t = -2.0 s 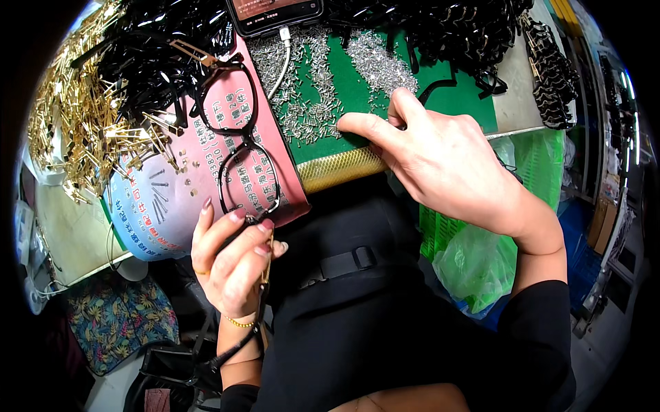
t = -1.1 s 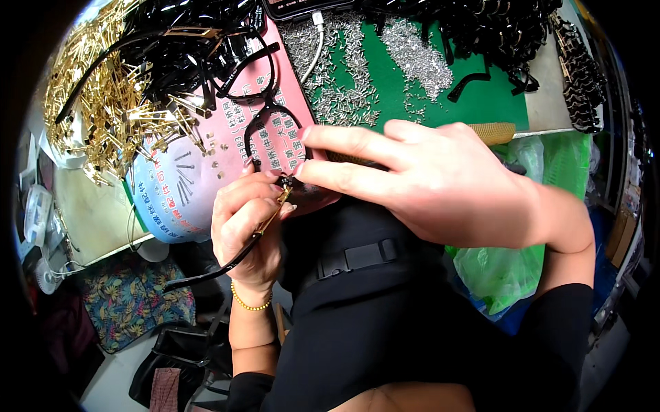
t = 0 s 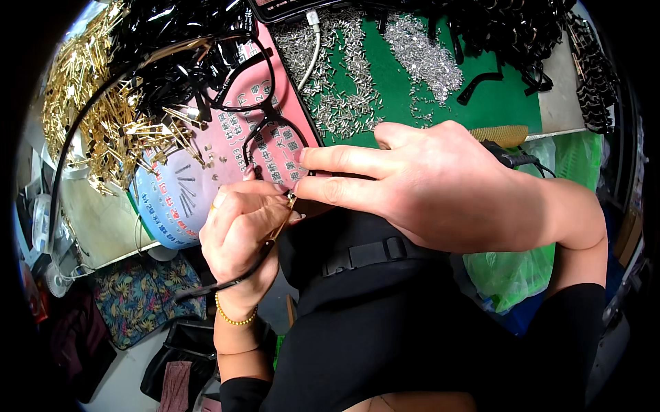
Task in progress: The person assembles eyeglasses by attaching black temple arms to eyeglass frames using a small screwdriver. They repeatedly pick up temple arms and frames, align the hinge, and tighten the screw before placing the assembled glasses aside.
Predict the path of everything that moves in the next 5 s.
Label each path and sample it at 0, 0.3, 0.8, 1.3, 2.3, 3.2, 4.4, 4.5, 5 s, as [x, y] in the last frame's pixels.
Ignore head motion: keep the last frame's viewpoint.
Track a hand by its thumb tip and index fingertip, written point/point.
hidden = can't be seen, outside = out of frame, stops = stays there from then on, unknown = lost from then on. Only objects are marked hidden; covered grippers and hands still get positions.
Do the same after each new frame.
small electric screwdriver: [495, 154] [497, 158] [494, 158] [479, 148] [528, 107] [481, 178] [459, 160] [457, 158] [459, 193]
black eyeglass frame: [264, 111] [262, 106] [264, 107] [266, 105] [109, 243] stops
black temple arm with gold hinge: [256, 264] [265, 271] [248, 232] [272, 272] hidden hidden hidden hidden hidden
black temple arm: [477, 79] [477, 79] [477, 79] [477, 79] [510, 100] [478, 160] [340, 80] [350, 84] [375, 87]
gold metal hinge piece: hidden hidden hidden hidden [201, 139] [391, 194] [332, 153] [336, 151] [350, 147]
left hand: [289, 209]/[281, 203] [299, 208]/[280, 205] [291, 203]/[281, 201] [310, 210]/[287, 209] [194, 124]/[189, 150] [377, 204]/[378, 189] [336, 166]/[344, 146] [342, 167]/[349, 146] [351, 166]/[348, 140]
right hand: [393, 189]/[321, 184] [387, 184]/[314, 178] [391, 187]/[317, 178] [353, 190]/[320, 167] [497, 101]/[507, 95] [430, 174]/[425, 170] [461, 148]/[427, 116] [450, 166]/[412, 130] [416, 188]/[382, 141]

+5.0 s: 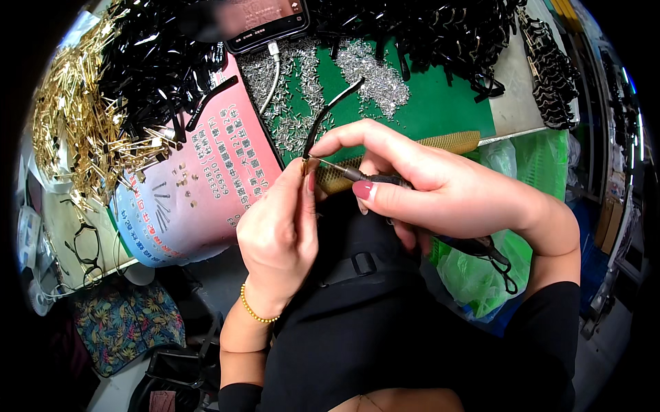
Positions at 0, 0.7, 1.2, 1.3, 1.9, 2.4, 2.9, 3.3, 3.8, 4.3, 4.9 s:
small electric screwdriver: [407, 196] [387, 163] [366, 133] [407, 139] [431, 154] [416, 168] [425, 165] [420, 170] [413, 176] [405, 184] [442, 224]
black temple arm: [327, 109] [167, 194] [146, 159] [149, 181] [321, 251] [345, 255] [341, 228] [335, 131] [285, 191] [320, 192] [347, 199]
black temple arm: [207, 97] [195, 115] [317, 125] [365, 120] [422, 129] [399, 139] [335, 152] [307, 76] [236, 129] [306, 107] [338, 119]
gold metal hinge piece: hidden hidden hidden hidden hidden [341, 207] [332, 167] [325, 135] [280, 181] [302, 168] [316, 170]
left hand: [308, 182]/[304, 159] [189, 216]/[183, 200] [143, 176]/[130, 169] [138, 200]/[130, 185] [312, 223]/[319, 206] [336, 222]/[342, 204] [325, 214]/[329, 198] [325, 160]/[334, 151] [289, 196]/[294, 180] [296, 188]/[304, 160] [307, 191]/[309, 159]
right hand: [364, 194]/[333, 157] [239, 101]/[221, 85] [321, 158]/[339, 138] [355, 159]/[381, 148] [384, 151]/[390, 141] [361, 167]/[381, 162] [404, 172]/[405, 136] [424, 160]/[392, 135] [418, 158]/[384, 136] [382, 191]/[339, 150] [374, 201]/[355, 165]

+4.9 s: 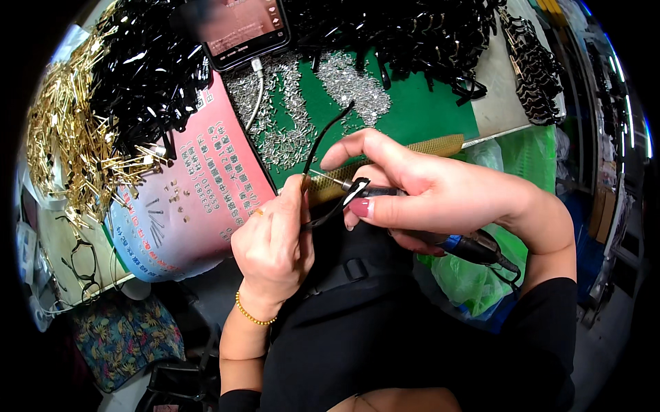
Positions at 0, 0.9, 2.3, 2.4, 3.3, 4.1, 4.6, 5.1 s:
small electric screwdriver: [428, 229] hidden hidden hidden hidden [328, 175] [324, 174] [386, 160]
black temple arm: [335, 208] [315, 200] [98, 222] [91, 237] [60, 200] [174, 147] [187, 141] [185, 128]
black temple arm: [324, 130] hidden hidden [134, 211] [134, 188] [229, 149] [236, 154] [235, 149]
black eyeglass frame: hidden hidden [241, 202] [240, 201] [238, 202] [265, 251] stops
gold metal hinge piece: hidden hidden [176, 193] [162, 200] [153, 168] [231, 166] [240, 164] [239, 162]
left hand: [297, 202]/[297, 171] [279, 200]/[277, 167] [182, 195]/[193, 172] [156, 206]/[166, 180] [151, 174]/[167, 152] [230, 174]/[233, 161] [229, 176]/[234, 169] [240, 175]/[237, 169]
right hand: [360, 209]/[342, 174] [359, 211]/[351, 150] [377, 169]/[335, 145] [378, 169]/[337, 143] [386, 160]/[348, 130] [342, 192]/[274, 184] [335, 190]/[269, 180] [308, 188]/[261, 167]

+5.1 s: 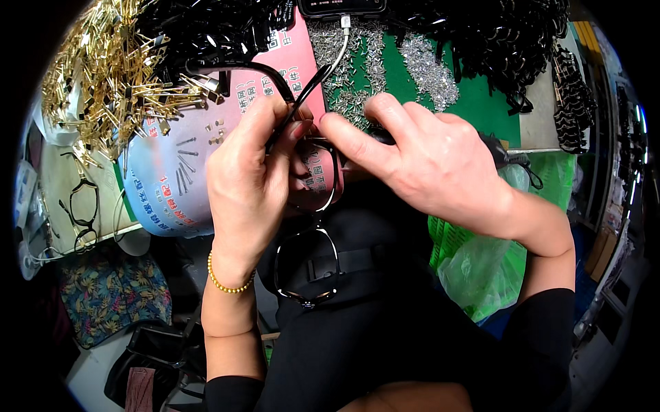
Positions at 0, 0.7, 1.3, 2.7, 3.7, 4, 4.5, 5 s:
small electric screwdriver: [454, 146] hidden hidden [485, 156] [473, 158] [469, 155] [418, 143] [440, 139]
black temple arm: [247, 66] outside outside [147, 15] [137, 9] [129, 12] hidden hidden
black temple arm: [299, 101] [114, 91] hidden [232, 249] [257, 283] [254, 277] hidden hidden
black eyeglass frame: [313, 216] [283, 124] [283, 124] [275, 100] [283, 97] [283, 91] [133, 220] [80, 211]
gold metal hinge piece: [301, 115] [251, 22] [251, 22] [216, 19] [243, 6] [246, 0] hidden hidden
left hand: [298, 130]/[298, 122] [115, 126]/[157, 59] [212, 193]/[204, 181] [295, 192]/[294, 181] [310, 213]/[296, 194] [306, 205]/[294, 190] [97, 203]/[107, 197] [72, 244]/[57, 219]
right hand: [368, 158]/[328, 125] [419, 161]/[383, 132] [415, 157]/[367, 123] [388, 183]/[330, 169] [380, 185]/[325, 170] [362, 177]/[325, 158] [397, 148]/[383, 146] [418, 141]/[406, 140]

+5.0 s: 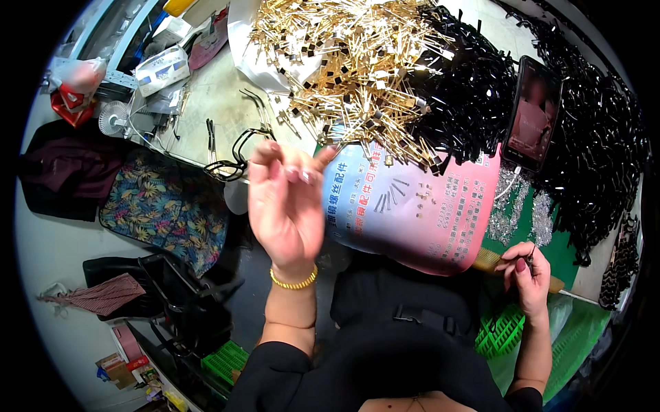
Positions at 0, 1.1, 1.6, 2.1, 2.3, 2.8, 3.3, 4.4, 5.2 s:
small electric screwdriver: [526, 264] [516, 271] [565, 228] [569, 192] [586, 256] [531, 301] [520, 307] hidden [527, 298]
black temple arm: hidden hidden hidden hidden [575, 249] [510, 287] [499, 294] [520, 213] [514, 220]
gold metal hinge piece: hidden hidden hidden [417, 184] [407, 189] [480, 270] [477, 288] [498, 247] [487, 246]
left hand: [277, 173]/[271, 142] [281, 114]/[276, 99] [386, 141]/[391, 135] [405, 189]/[404, 186] [403, 193]/[405, 189] [475, 271]/[483, 266] [472, 289]/[477, 285] [496, 255]/[499, 250] [488, 255]/[492, 248]
right hand: [514, 260]/[506, 256] [498, 268]/[496, 259] [562, 236]/[568, 228] [571, 201]/[576, 201] [564, 247]/[575, 247] [507, 298]/[506, 277] [497, 304]/[497, 288] [528, 283]/[524, 258] [516, 280]/[505, 249]

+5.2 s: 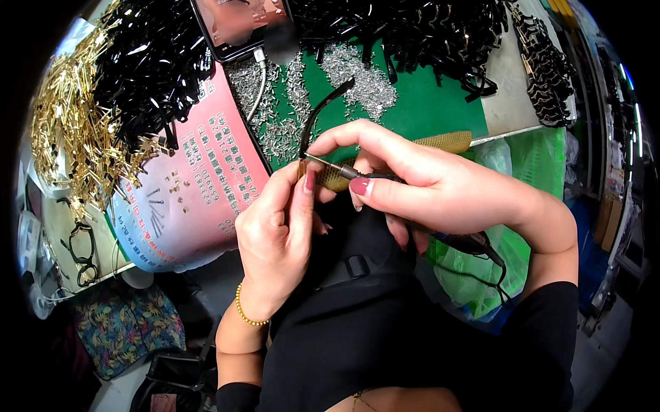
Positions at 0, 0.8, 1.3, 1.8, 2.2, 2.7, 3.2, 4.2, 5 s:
small electric screwdriver: [407, 198] [350, 155] [302, 124] [400, 176] [400, 182] [388, 205] [402, 220] hidden hidden
black temple arm: [318, 109] [151, 174] [91, 215] [95, 218] [70, 233] [292, 310] [308, 326] [252, 217] [229, 211]
black temple arm: hidden hidden [258, 141] [360, 187] [358, 197] [342, 222] [359, 232] [340, 111] [299, 104]
gold metal hinge piece: hidden hidden hidden hidden [91, 166] [318, 229] [329, 239] [324, 169] [299, 166]
left hand: [309, 179]/[315, 163] [117, 214]/[110, 198] [110, 168]/[104, 160] [113, 187]/[117, 173] [97, 194]/[98, 155] [300, 236]/[291, 230] [307, 248]/[304, 231] [316, 178]/[324, 169] [301, 178]/[305, 161]
right hand: [363, 189]/[327, 155] [165, 114]/[178, 95] [272, 156]/[265, 130] [364, 200]/[355, 186] [363, 205]/[354, 195] [350, 234]/[331, 218] [366, 248]/[350, 232] [418, 155]/[391, 127] [417, 153]/[381, 128]

